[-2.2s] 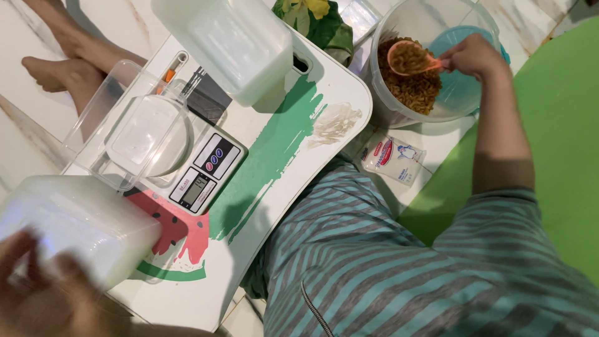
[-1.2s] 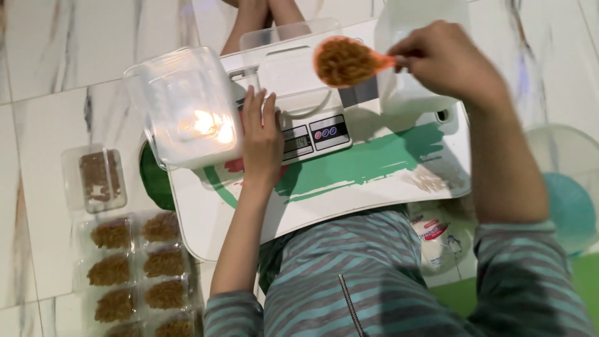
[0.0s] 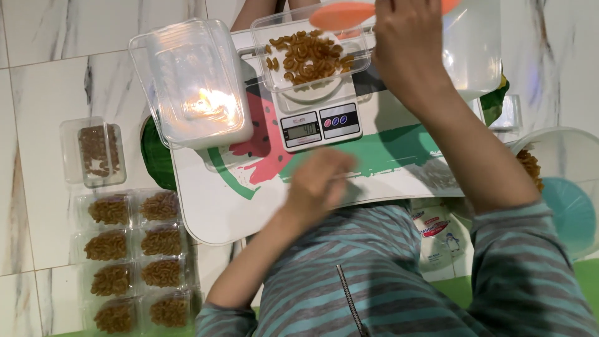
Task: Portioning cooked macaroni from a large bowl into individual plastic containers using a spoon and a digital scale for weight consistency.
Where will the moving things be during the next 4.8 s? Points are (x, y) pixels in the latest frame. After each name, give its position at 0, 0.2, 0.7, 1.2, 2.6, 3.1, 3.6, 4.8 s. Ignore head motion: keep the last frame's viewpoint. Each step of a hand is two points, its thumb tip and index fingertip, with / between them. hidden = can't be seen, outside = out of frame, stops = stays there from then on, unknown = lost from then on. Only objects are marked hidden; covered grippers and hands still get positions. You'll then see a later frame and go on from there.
orange plastic scoop: (350, 15) (363, 21) (518, 125) (595, 176) (501, 177) (505, 173) (559, 152) (466, 36)
left hand: (341, 176)/(349, 159) (406, 282)/(433, 288) (390, 276)/(408, 282) (407, 288)/(416, 298) unknown
right hand: (391, 31)/(383, 6) (411, 42)/(405, 24) unknown

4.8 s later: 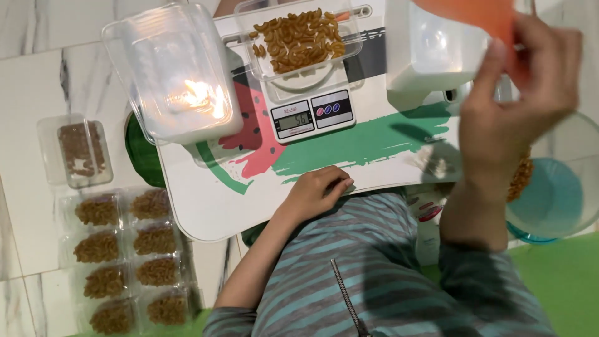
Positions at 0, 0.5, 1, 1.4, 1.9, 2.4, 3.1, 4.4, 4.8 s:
orange plastic scoop: (477, 17) (539, 26) (578, 142) (500, 159) (505, 163) stops
clear rectangular plastic container: (298, 36) (298, 36) (298, 36) (298, 36) (298, 36) (298, 36) (289, 40) (329, 183) (330, 180)
clear plastic lid: hidden hidden (191, 60) (185, 80) (326, 170) (313, 151) (289, 31) (329, 181) (329, 178)
left hand: (347, 182)/(347, 182) (348, 182)/(347, 183) (222, 144)/(201, 119) (174, 146)/(183, 144) (256, 187)/(260, 193) (238, 138)/(258, 146) (245, 55)/(234, 16) (282, 190)/(277, 186) (281, 189)/(281, 189)
right hand: (496, 35)/(507, 16) (547, 71)/(561, 52) (578, 175)/(587, 170) (532, 165)/(533, 168) (481, 117)/(422, 108) (340, 105)/(330, 80) (333, 14)/outside (370, 164)/(372, 145) (372, 160)/(374, 146)

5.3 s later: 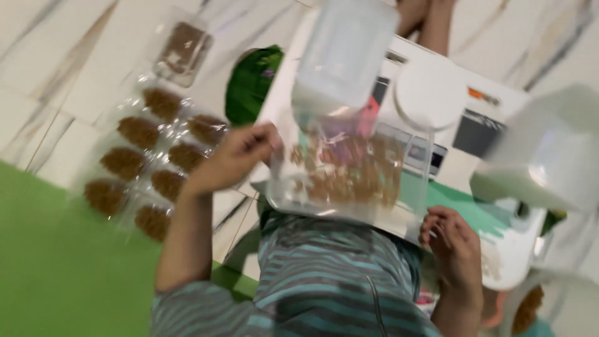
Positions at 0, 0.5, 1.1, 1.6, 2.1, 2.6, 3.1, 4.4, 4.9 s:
clear rectangular plastic container: (346, 172) (179, 6) (186, 22) (189, 16) stops
clear plastic lid: (348, 170) (177, 3) (183, 18) (187, 12) stops
clear rectangular plastic container: hidden hidden hidden hidden (578, 140) (575, 128) (587, 125) (439, 68) (442, 66)
left hand: (276, 148)/(281, 151) (143, 16)/(159, 28) (163, 40)/(174, 49) (150, 33)/(138, 39) (336, 71)/(342, 44) (386, 133)/(399, 120) (391, 111)/(401, 78) (405, 105)/(410, 76) (422, 110)/(424, 82)
right hand: (451, 219)/(432, 212) (446, 208)/(427, 205) (443, 202)/(423, 204) (446, 192)/(426, 195) (543, 200)/(557, 173) (538, 178)/(533, 169) outside (554, 233)/(569, 227) (478, 298)/(476, 315)

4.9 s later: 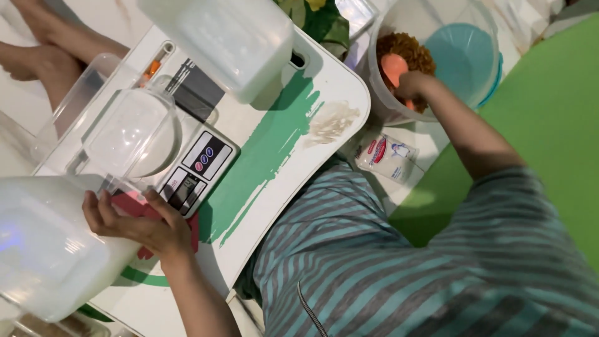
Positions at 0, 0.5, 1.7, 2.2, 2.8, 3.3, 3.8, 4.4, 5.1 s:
orange plastic scoop: (395, 70) (420, 62) (408, 63) (417, 56) (351, 35) (172, 95) (145, 111) (125, 99) (80, 114)
left hand: (146, 188)/(104, 193) (145, 194)/(97, 197) (142, 211)/(93, 199) (142, 212)/(92, 200) (137, 200)/(89, 200) (130, 195)/(99, 195) (130, 194)/(106, 191) (131, 192)/(108, 190) (136, 208)/(77, 209)
right hand: (396, 95)/(411, 102) (431, 64)/(434, 58) (434, 62)/(428, 63) (443, 53)/(441, 61) (384, 8)/(382, 16) (204, 68)/(205, 64) (163, 83)/(171, 78) (153, 71)/(156, 79) (145, 76)/(141, 93)

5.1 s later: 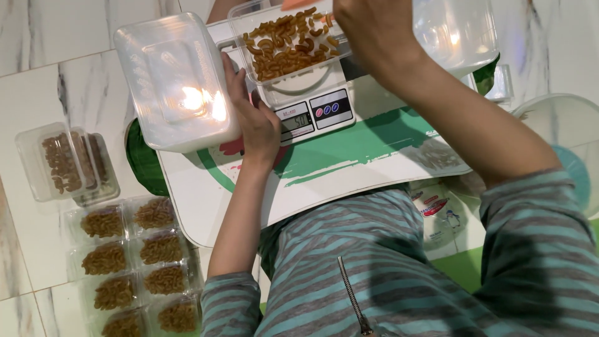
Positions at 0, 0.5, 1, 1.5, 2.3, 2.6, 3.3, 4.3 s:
orange plastic scoop: (301, 4) (450, 48) (566, 82) outside (521, 150) (491, 158) (490, 158) (548, 160)
left hand: (260, 103)/(243, 70) (260, 102)/(244, 69) (261, 104)/(248, 71) (259, 91)/(248, 69) (261, 94)/(255, 72) stops

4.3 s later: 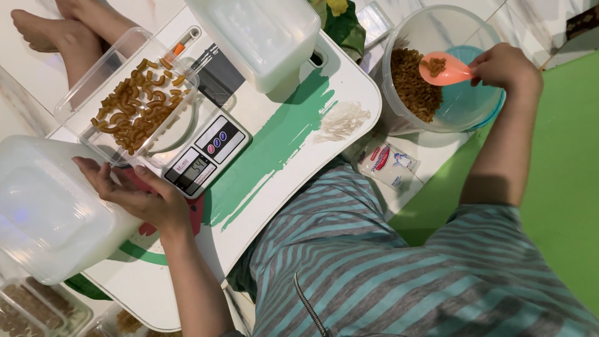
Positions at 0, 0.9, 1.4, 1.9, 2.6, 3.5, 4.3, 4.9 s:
orange plastic scoop: (446, 68) (85, 91) outside (454, 38) (339, 167) stops
clear rectangular plastic container: (129, 98) (129, 98) (129, 98) (129, 98) (129, 98) (119, 111) (151, 144) (243, 202)
clear plastic lid: hidden hidden hidden outside outside (96, 114) (124, 156) (224, 212)
left hand: (137, 170)/(109, 163) (135, 179)/(94, 174) (136, 178)/(98, 172) (90, 233)/(50, 234) (29, 292)/(31, 289) (47, 163)/(30, 158) (73, 208)/(68, 202) (199, 252)/(201, 249)
right hand: (478, 74)/(472, 75) (222, 32)/(216, 22) (240, 11)/(227, 8) (471, 64)/(472, 60) (347, 42)/(332, 36) (147, 64)/(145, 51) (175, 102)/(177, 86) (261, 171)/(263, 159)

